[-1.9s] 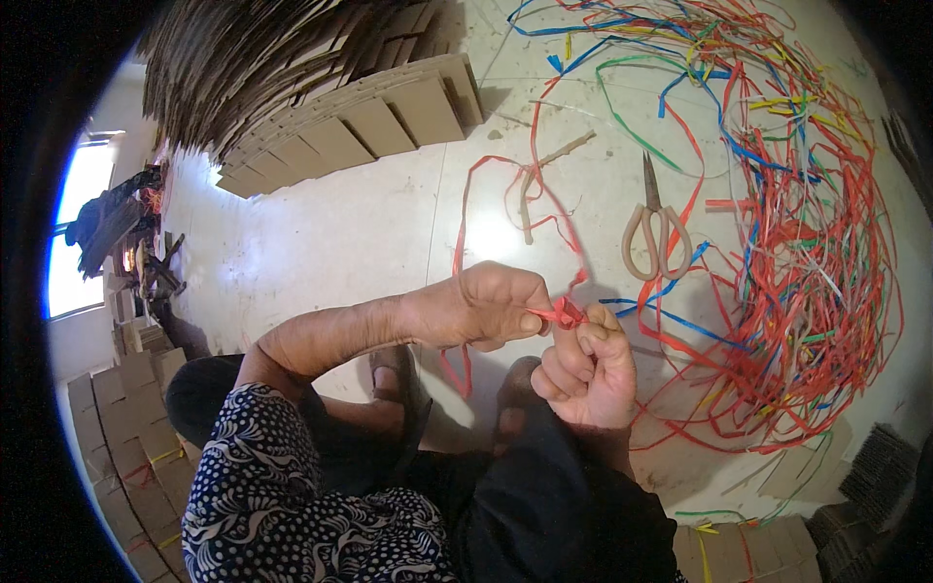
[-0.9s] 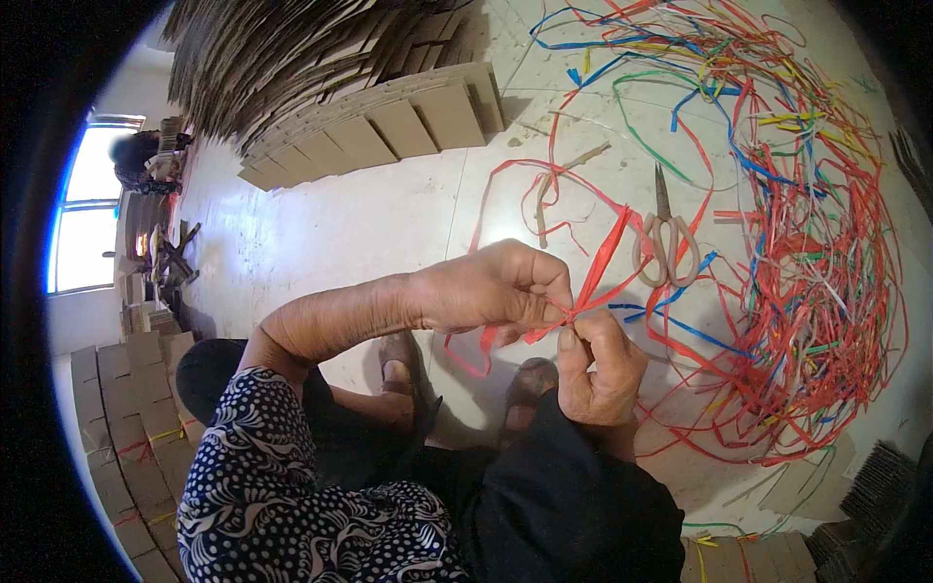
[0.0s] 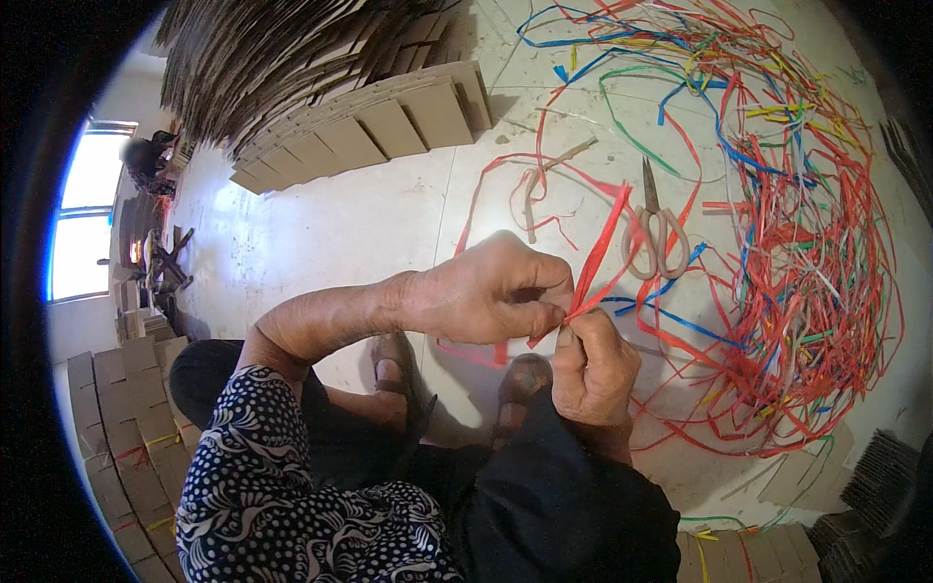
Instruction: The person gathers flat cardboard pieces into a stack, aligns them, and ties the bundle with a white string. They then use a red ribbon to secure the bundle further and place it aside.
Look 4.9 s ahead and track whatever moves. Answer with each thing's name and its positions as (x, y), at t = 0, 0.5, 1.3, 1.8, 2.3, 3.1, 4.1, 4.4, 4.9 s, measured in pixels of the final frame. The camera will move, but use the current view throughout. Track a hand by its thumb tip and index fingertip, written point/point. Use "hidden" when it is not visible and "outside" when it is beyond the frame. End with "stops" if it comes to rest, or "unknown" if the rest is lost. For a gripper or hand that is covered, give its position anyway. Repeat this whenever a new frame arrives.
long red plastic ribbon: (567, 316) (560, 324) (551, 336) (543, 325) (492, 306) (458, 287) (411, 226) (391, 355) (242, 269)
left hand: (553, 324)/(548, 322) (558, 330)/(560, 337) (557, 322)/(544, 340) (535, 231)/(514, 256) (449, 224)/(429, 253) (387, 202)/(387, 206) (226, 171)/(233, 171) (190, 205)/(194, 206) (170, 204)/(174, 205)
right hand: (564, 339)/(567, 326) (568, 338)/(569, 336) (603, 324)/(592, 326) (590, 315)/(582, 327) (611, 319)/(605, 326) (494, 328)/(497, 323) (660, 428)/(667, 415) (687, 535)/(690, 537) (573, 523)/(579, 522)

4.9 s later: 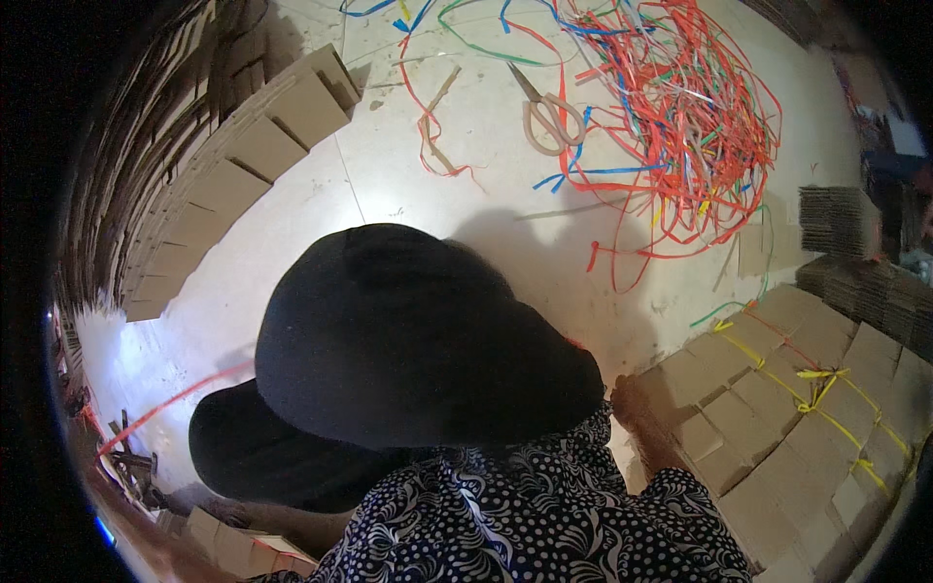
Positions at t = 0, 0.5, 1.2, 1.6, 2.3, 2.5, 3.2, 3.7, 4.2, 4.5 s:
long red plastic ribbon: (204, 382) (294, 374) (288, 313) (296, 299) (302, 295) (302, 298) (306, 294) (310, 328) (308, 304) (302, 301)
short yellow plastic ribbon: hidden hidden hidden hidden hidden hidden hidden hidden (613, 38) (618, 74)
green plastic ribbon: (466, 42) (466, 42) (466, 42) (466, 42) (494, 85) (531, 93) (496, 71) stops
red plastic ribbon strand: (561, 80) (561, 80) (567, 34) (600, 10) (565, 28) (565, 28) (565, 28) (565, 28) hidden hidden
right hand: (620, 384)/(623, 381) (577, 114)/(579, 110) outside outside (517, 129)/(513, 127) (583, 213)/(578, 210) outside (584, 9)/(593, 11) (614, 72)/(615, 68) (629, 109)/(628, 106)

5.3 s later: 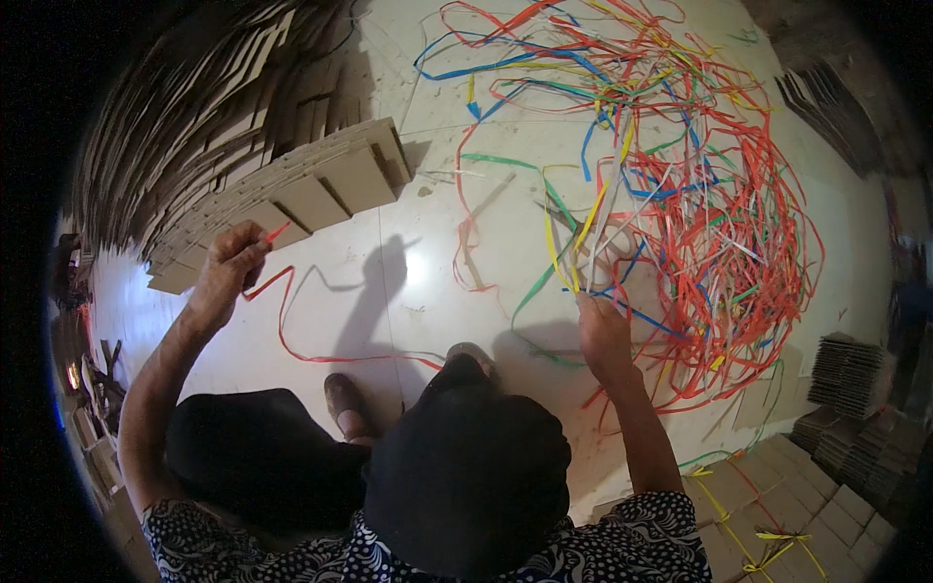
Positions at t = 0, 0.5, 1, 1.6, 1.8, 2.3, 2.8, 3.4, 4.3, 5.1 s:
long red plastic ribbon: (313, 359) (294, 364) (294, 369) (263, 393) (273, 391) (274, 397) (274, 395) (291, 388) stops
short yellow plastic ribbon: (553, 248) (508, 204) (433, 247) (400, 324) (406, 342) (309, 194) (301, 205) (319, 248) (335, 257) (307, 205)
long yellow plastic ribbon: (601, 197) (528, 203) stops
left hand: (264, 243)/(262, 255) (269, 263)/(268, 275) (245, 229)/(249, 244) (310, 215)/(315, 227) (319, 218)/(323, 231) (308, 219)/(317, 233) (303, 220)/(297, 240) (324, 252)/(331, 249) (314, 266)/(315, 289) (295, 208)/(300, 223)
right hand: (585, 313)/(581, 298) (514, 291)/(508, 265) (413, 322)/(397, 305) (335, 199)/(330, 204) (337, 208)/(334, 216) (320, 224)/(323, 232) (323, 238)/(322, 244) (327, 227)/(333, 224) (362, 260)/(370, 258) (331, 214)/(325, 220)

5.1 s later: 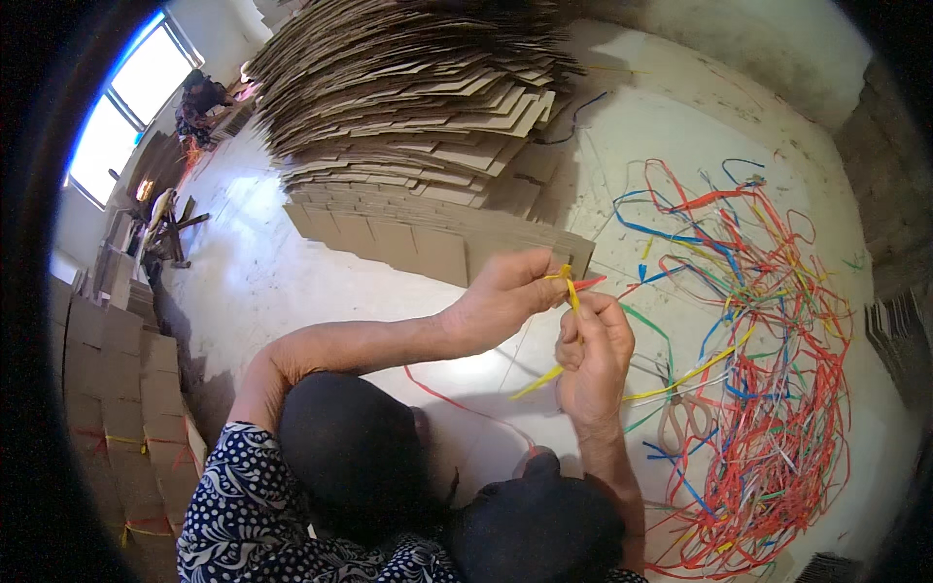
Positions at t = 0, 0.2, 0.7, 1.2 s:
short yellow plastic ribbon: (570, 287) (576, 292) (572, 307) (556, 332)
left hand: (565, 284)/(557, 295) (576, 291)/(567, 305) (566, 323)/(565, 327) (533, 344)/(550, 346)
right hand: (583, 306)/(572, 306) (598, 302)/(586, 298) (570, 331)/(571, 317) (573, 345)/(579, 343)

